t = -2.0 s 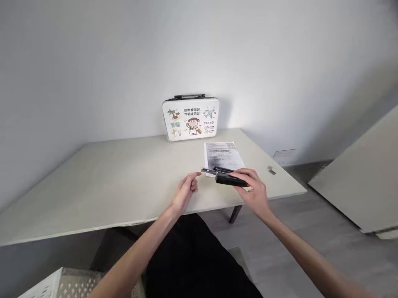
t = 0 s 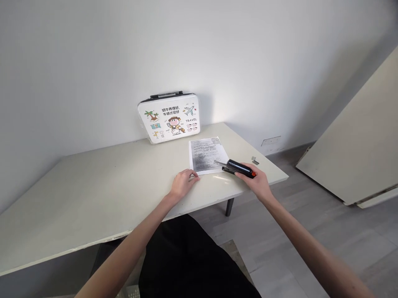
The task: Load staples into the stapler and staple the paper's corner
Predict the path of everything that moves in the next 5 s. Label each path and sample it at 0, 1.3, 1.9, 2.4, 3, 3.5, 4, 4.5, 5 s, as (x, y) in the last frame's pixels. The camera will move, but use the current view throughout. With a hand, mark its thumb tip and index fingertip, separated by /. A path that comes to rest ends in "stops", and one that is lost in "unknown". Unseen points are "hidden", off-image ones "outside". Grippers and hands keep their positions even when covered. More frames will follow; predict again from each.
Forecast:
black stapler with orange button: (239, 169) (242, 167) (241, 166) (244, 164) (242, 163) (255, 159) (246, 162) (239, 161) (214, 155)
printed paper sheets: (208, 155) (208, 155) (208, 155) (208, 155) (208, 155) (208, 155) (207, 155) (204, 156) (171, 172)
left hand: (199, 178)/(198, 179) (192, 173)/(191, 175) (193, 175)/(192, 178) (213, 158)/(212, 161) (220, 133)/(219, 139) (247, 156)/(249, 153) (197, 155)/(200, 151) (191, 167)/(195, 162) (154, 187)/(160, 179)
right hand: (237, 173)/(239, 166) (241, 170)/(243, 166) (240, 169)/(243, 165) (241, 166)/(246, 163) (239, 165)/(243, 161) (252, 160)/(259, 156) (243, 164)/(250, 159) (237, 164)/(243, 159) (212, 158)/(214, 153)

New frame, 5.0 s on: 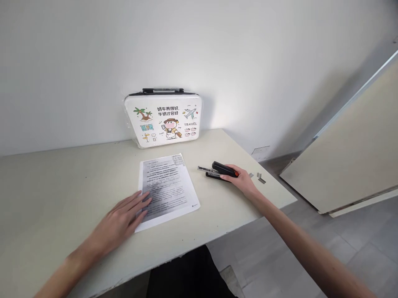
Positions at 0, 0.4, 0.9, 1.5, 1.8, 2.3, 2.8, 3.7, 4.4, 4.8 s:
black stapler with orange button: (223, 171) (217, 174) (218, 174) (219, 173) (217, 175) (214, 179) (216, 179) (149, 161) (114, 166) (114, 166)
printed paper sheets: (165, 189) (161, 190) (160, 189) (151, 194) (133, 202) (118, 211) (114, 216) stops
left hand: (144, 214)/(153, 200) (188, 188)/(187, 174) (209, 187)/(209, 174) (163, 185)/(163, 174) (142, 190)/(145, 179) (108, 207)/(110, 189) (103, 210)/(105, 193) (102, 212)/(105, 196) (101, 211)/(105, 195) (95, 201)/(102, 190)
right hand: (221, 176)/(221, 168) (218, 179)/(217, 171) (219, 178)/(217, 171) (219, 178)/(218, 171) (218, 180)/(218, 172) (217, 182)/(219, 175) (220, 182)/(224, 174) (155, 164)/(159, 158) (144, 171)/(149, 163) (205, 200)/(201, 194)

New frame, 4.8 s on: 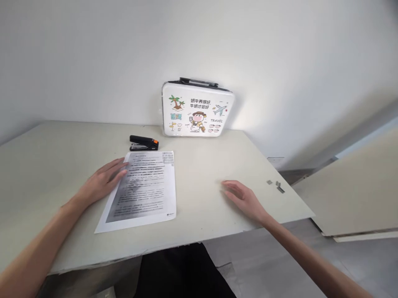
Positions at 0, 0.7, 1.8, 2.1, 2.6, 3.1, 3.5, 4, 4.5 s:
small bunch of staple strips: (278, 185) (271, 179) (187, 157) (166, 151) stops
left hand: (127, 173)/(130, 164) (124, 170)/(128, 163) (130, 179)/(130, 168) (130, 178)/(130, 168) (129, 177)/(129, 167) (120, 169)/(124, 163) (118, 168)/(123, 162) (119, 168)/(124, 161) (121, 166)/(125, 160)
right hand: (228, 193)/(223, 186) (262, 176)/(269, 170) (167, 145)/(162, 144) (165, 142)/(162, 142) (196, 157)/(192, 156) (210, 168)/(208, 171) (216, 164)/(214, 167) (211, 164)/(208, 168) (210, 167)/(206, 171)

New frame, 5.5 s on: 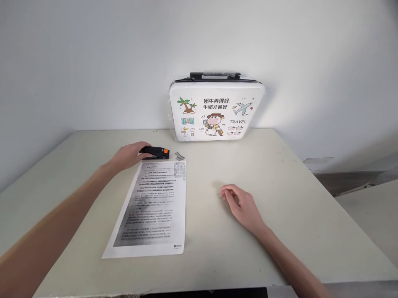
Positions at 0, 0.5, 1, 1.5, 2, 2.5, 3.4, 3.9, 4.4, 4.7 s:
black stapler with orange button: (154, 152) (207, 181) (230, 186) (233, 194) (233, 194) (233, 195) (238, 196) stops
single silver staple strip: hidden hidden hidden hidden hidden hidden hidden (173, 154) (206, 187) (211, 193)
left hand: (151, 153)/(150, 150) (203, 181)/(201, 175) (207, 197)/(208, 181) (215, 201)/(218, 194) (215, 201)/(217, 195) (218, 199)/(216, 196) (176, 154)/(182, 151) (173, 152)/(175, 153) (208, 190)/(212, 186) (213, 196)/(214, 193)
right hand: (226, 191)/(222, 196) (218, 194)/(218, 175) (234, 192)/(235, 189) (239, 197)/(237, 194) (250, 185)/(239, 185) (234, 198)/(233, 193) (238, 200)/(237, 194) stops

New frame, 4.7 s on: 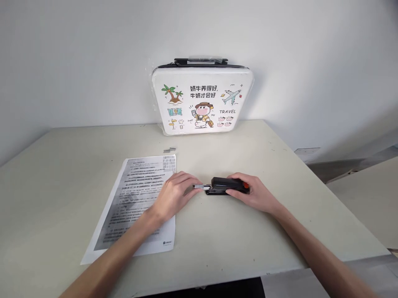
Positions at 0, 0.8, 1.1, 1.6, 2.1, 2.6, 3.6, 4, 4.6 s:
black stapler with orange button: (228, 186) (228, 187) (228, 186) (225, 187) (220, 196) (220, 197) stops
printed paper sheets: (138, 204) (138, 204) (138, 204) (138, 204) (138, 204) (138, 204) (147, 236) (154, 244) (157, 246)
left hand: (201, 189)/(202, 186) (201, 190)/(201, 188) (200, 190)/(197, 187) (193, 194)/(193, 195) (207, 203)/(204, 200) (209, 204)/(203, 198) (168, 174)/(165, 169) (174, 180)/(172, 176) (171, 181)/(170, 175)
right hand: (228, 190)/(226, 184) (228, 191)/(226, 184) (227, 191)/(226, 184) (235, 178)/(227, 180) (230, 187)/(220, 188) (230, 185)/(221, 187) (223, 203)/(220, 195) stops

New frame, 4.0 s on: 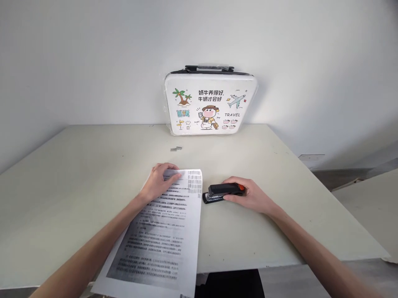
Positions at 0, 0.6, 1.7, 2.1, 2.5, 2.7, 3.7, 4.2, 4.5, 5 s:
black stapler with orange button: (224, 192) (223, 193) (210, 190) (211, 191) (211, 190) (211, 191) (211, 192) (209, 193) (216, 188) (212, 188)
printed paper sheets: (160, 229) (162, 232) (170, 228) (171, 226) (174, 225) (175, 225) (176, 226) (175, 225) (173, 222) (176, 223)
left hand: (181, 174)/(178, 171) (177, 175)/(177, 170) (199, 232)/(210, 208) (201, 229)/(210, 206) (201, 229)/(210, 206) unknown
right hand: (225, 196)/(223, 190) (223, 197)/(222, 190) (201, 181)/(196, 178) (199, 181)/(198, 177) (202, 179)/(200, 177) (203, 179)/(200, 177) (201, 181)/(200, 178) (201, 181)/(197, 176) (201, 183)/(195, 176) (207, 177)/(200, 175)

